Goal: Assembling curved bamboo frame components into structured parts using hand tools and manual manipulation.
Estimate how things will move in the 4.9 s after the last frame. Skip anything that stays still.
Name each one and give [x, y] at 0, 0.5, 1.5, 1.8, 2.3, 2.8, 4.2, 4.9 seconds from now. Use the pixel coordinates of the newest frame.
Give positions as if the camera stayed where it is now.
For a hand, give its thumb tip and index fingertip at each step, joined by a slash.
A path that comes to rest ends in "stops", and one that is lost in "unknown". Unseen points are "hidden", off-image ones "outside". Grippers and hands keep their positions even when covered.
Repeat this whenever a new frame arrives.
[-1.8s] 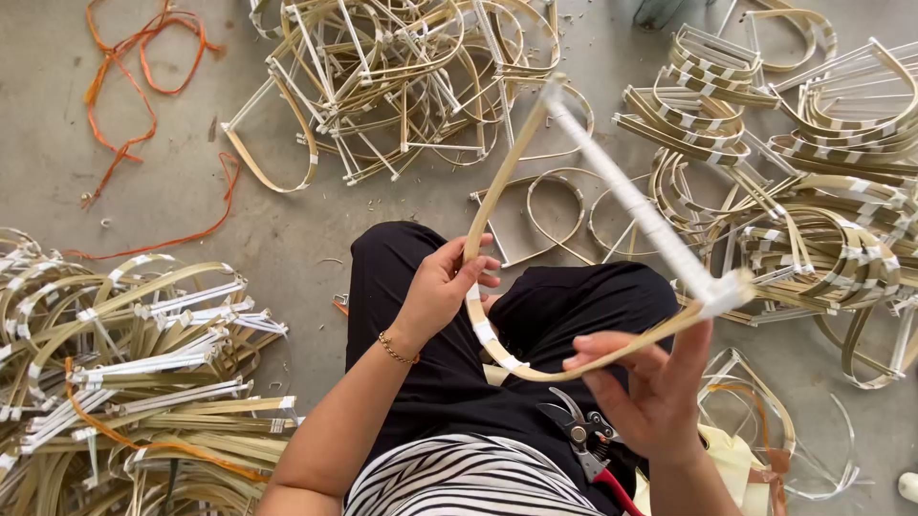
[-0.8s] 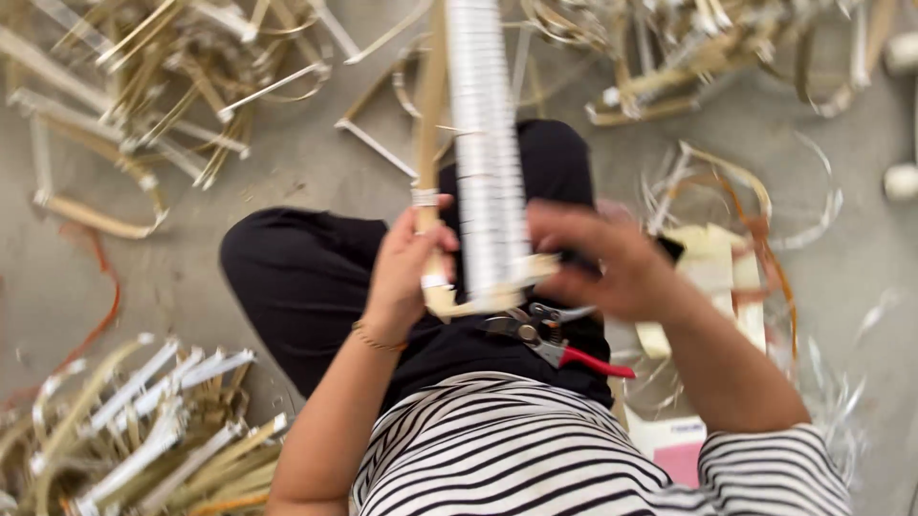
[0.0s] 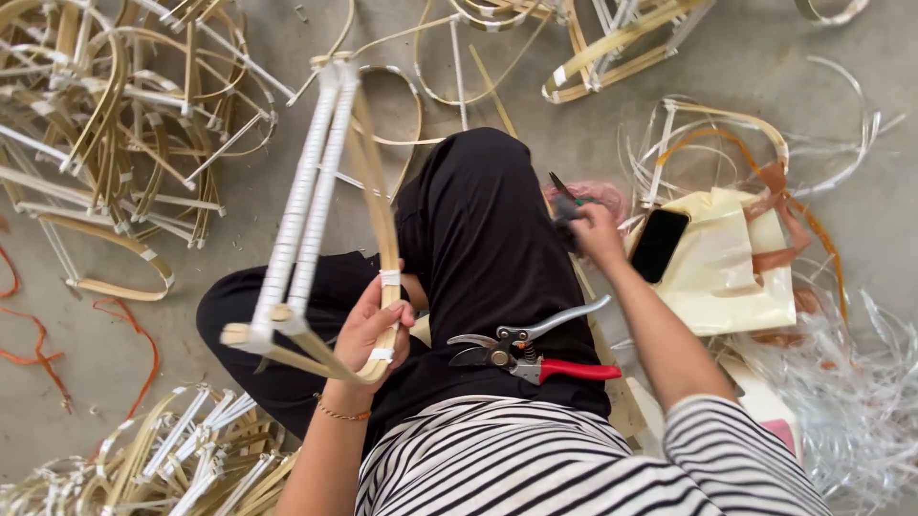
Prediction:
D-shaped bamboo frame with white crossbar: [327, 236] [416, 222] [391, 253] [300, 200] [435, 262] [410, 262] [430, 284] [363, 299]
dark gray cloth: [565, 218] [398, 269] [409, 148] [384, 315] [375, 286] [374, 213] [375, 283] [604, 208]
left hand: [398, 305]/[401, 266] [401, 333]/[402, 286] [392, 362]/[399, 324] [309, 319]/[295, 297] [384, 347]/[395, 312] [385, 351]/[390, 311] [392, 331]/[397, 303] [373, 319]/[378, 291]
right hand: [575, 221]/[580, 211] [394, 278]/[400, 242] [375, 166]/[380, 99] [387, 339]/[380, 306] [388, 289]/[383, 274] [355, 217]/[366, 146] [362, 280]/[363, 247] [604, 179]/[607, 171]

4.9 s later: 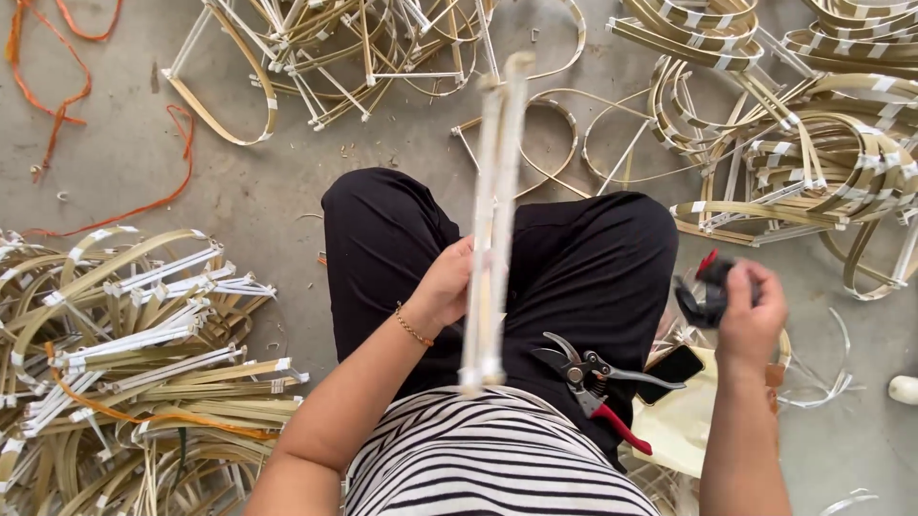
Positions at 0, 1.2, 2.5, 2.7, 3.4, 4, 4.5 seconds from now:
D-shaped bamboo frame with white crossbar: [492, 236] [537, 283] [469, 344] [479, 376] [504, 408] [506, 412] [482, 402]
red-handled pruning shears: [592, 390] [592, 390] [595, 390] [618, 394] [691, 324] [685, 331] [618, 339]
dark gray cloth: [707, 291] hidden hidden hidden hidden hidden [679, 342]
left hand: [493, 257]/[507, 238] [471, 218]/[471, 200] [544, 242]/[555, 248] [542, 249]/[549, 257] [554, 283]/[552, 285] [552, 296]/[546, 303] [562, 294]/[580, 282]
right hand: [726, 270]/[725, 267] [590, 277]/[579, 280] [603, 423]/[621, 354] [626, 428]/[648, 363] [633, 375]/[634, 339] [617, 379]/[618, 360] [612, 398]/[609, 317]

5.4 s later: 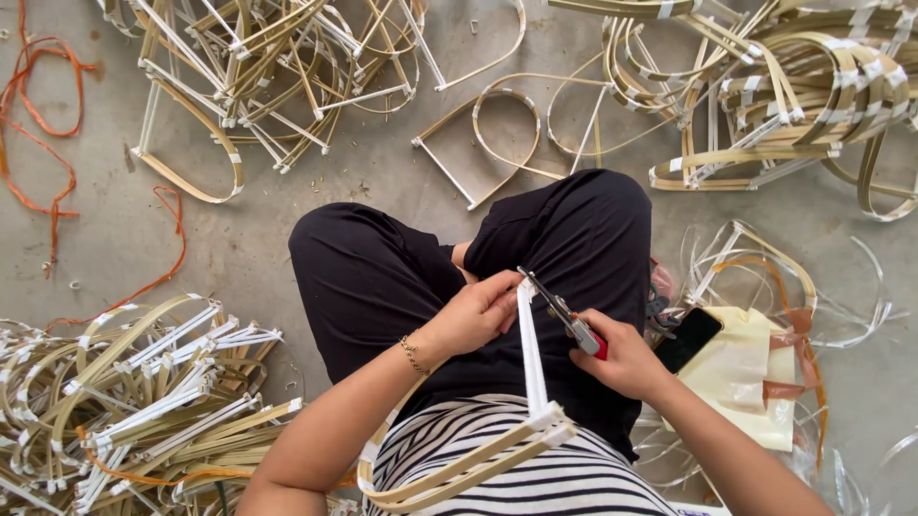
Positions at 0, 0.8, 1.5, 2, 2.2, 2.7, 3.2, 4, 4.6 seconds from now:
D-shaped bamboo frame with white crossbar: [534, 123] [534, 123] [534, 123] [480, 118] [454, 245] [425, 243] [448, 309] [473, 265] hidden
left hand: [520, 296]/[528, 299] [339, 195]/[302, 167] [372, 254]/[345, 225] [391, 241]/[340, 201] [395, 237]/[372, 201] [387, 264]/[400, 248] [346, 258]/[363, 243] [375, 263]/[379, 241] [337, 275]/[301, 241]
right hand: [574, 352]/[572, 323] [633, 315]/[644, 310] [567, 157]/[558, 161] [528, 162]/[506, 141] [531, 293]/[489, 256] [477, 357]/[462, 305] [509, 404]/[494, 359] [552, 263]/[546, 233] [453, 204]/[455, 198]

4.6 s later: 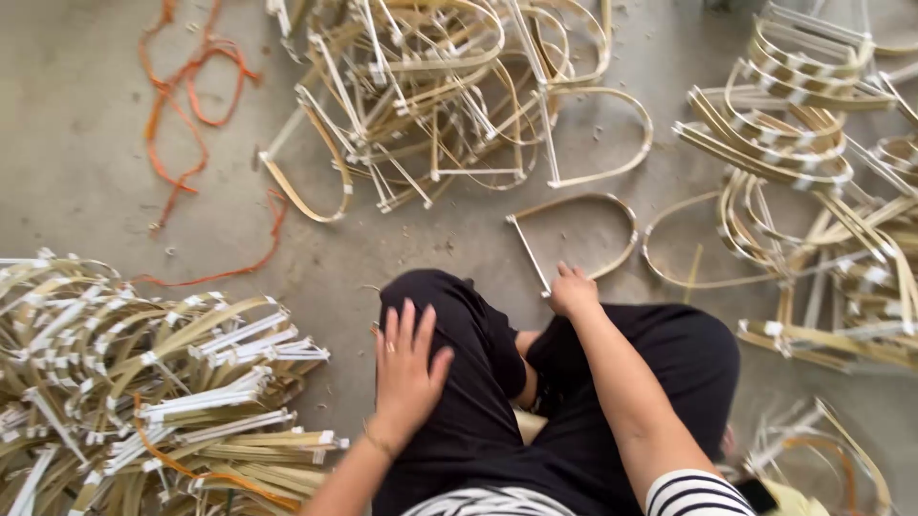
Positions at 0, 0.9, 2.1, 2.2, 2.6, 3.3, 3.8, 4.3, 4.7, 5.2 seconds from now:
D-shaped bamboo frame with white crossbar: [572, 241] [575, 363] [593, 378] [606, 389] [629, 457] [545, 411] [544, 469] [546, 473] [598, 449] [484, 445]
left hand: [450, 353]/[430, 310] [521, 333]/[506, 290] [493, 350]/[507, 326] [521, 414]/[521, 368] [630, 403]/[654, 368] [625, 418]/[635, 396] outside outside [607, 464]/[637, 459] [559, 343]/[563, 344]
right hand: [553, 297]/[555, 290] [698, 378]/[712, 369] [690, 501]/[717, 438] [706, 436]/[716, 389] [625, 421]/[616, 388] [704, 402]/[672, 419] outside outside [727, 414]/[735, 404] [649, 407]/[670, 388]

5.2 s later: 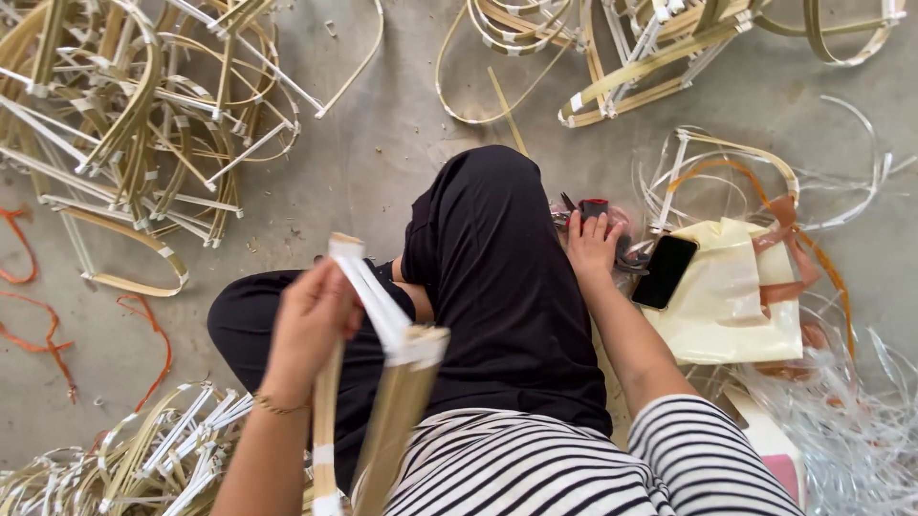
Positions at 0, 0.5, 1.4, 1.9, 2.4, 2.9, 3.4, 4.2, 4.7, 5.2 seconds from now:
D-shaped bamboo frame with white crossbar: [370, 387] [375, 401] [380, 406] [397, 463] [427, 461] [434, 435] [270, 392] [400, 333] [433, 256] [471, 222]
red-handled pruning shears: [585, 215] [597, 242] [620, 252] [587, 331] [516, 347] [509, 323] [589, 233] [603, 208] hidden hidden
left hand: [345, 272]/[361, 267] [404, 304]/[420, 272] [410, 303]/[424, 269] [410, 320]/[437, 296] [432, 333]/[451, 327] [444, 314]/[463, 306] [345, 302]/[367, 292] [375, 239]/[392, 231] [351, 234]/[337, 213] [393, 349]/[378, 309]
right hand: [571, 239]/[579, 209] [617, 254]/[624, 238] [632, 282]/[660, 257] [612, 363]/[607, 304] [544, 401]/[504, 316] [525, 355]/[511, 309] [591, 268]/[605, 254] [592, 234]/[621, 213] [505, 264]/[498, 215] [529, 222]/[510, 186]

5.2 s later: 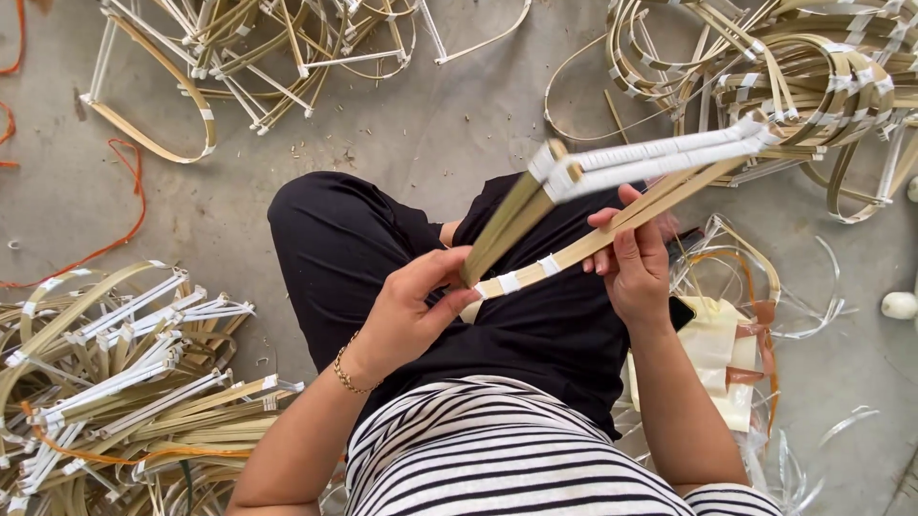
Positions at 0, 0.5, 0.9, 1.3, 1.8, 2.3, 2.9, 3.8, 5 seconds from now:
D-shaped bamboo frame with white crossbar: [595, 208] [518, 229] [505, 231] [564, 253] [487, 152] hidden hidden hidden hidden
D-shaped bamboo frame with white crossbar: [746, 161] [746, 161] [746, 161] [746, 161] [746, 161] [749, 177] [467, 181] [633, 202] [493, 240]
dark gray cloth: [681, 250] [681, 250] [681, 250] [681, 250] [681, 250] [681, 250] hidden hidden [666, 225]
left hand: [476, 298]/[481, 253] [425, 247]/[441, 211] [420, 246]/[442, 216] [450, 292]/[465, 257] [385, 133]/[411, 139] [409, 182]/[417, 176] [456, 235]/[467, 205] [466, 270]/[462, 223] [497, 270]/[511, 263]
right hand: [628, 230]/[624, 191] [584, 323]/[616, 265] [573, 320]/[594, 272] [758, 203]/[697, 192] [672, 163]/[638, 149] [752, 164]/[763, 159] [549, 313]/[576, 242] [613, 237]/[616, 190] [660, 215]/[654, 216]

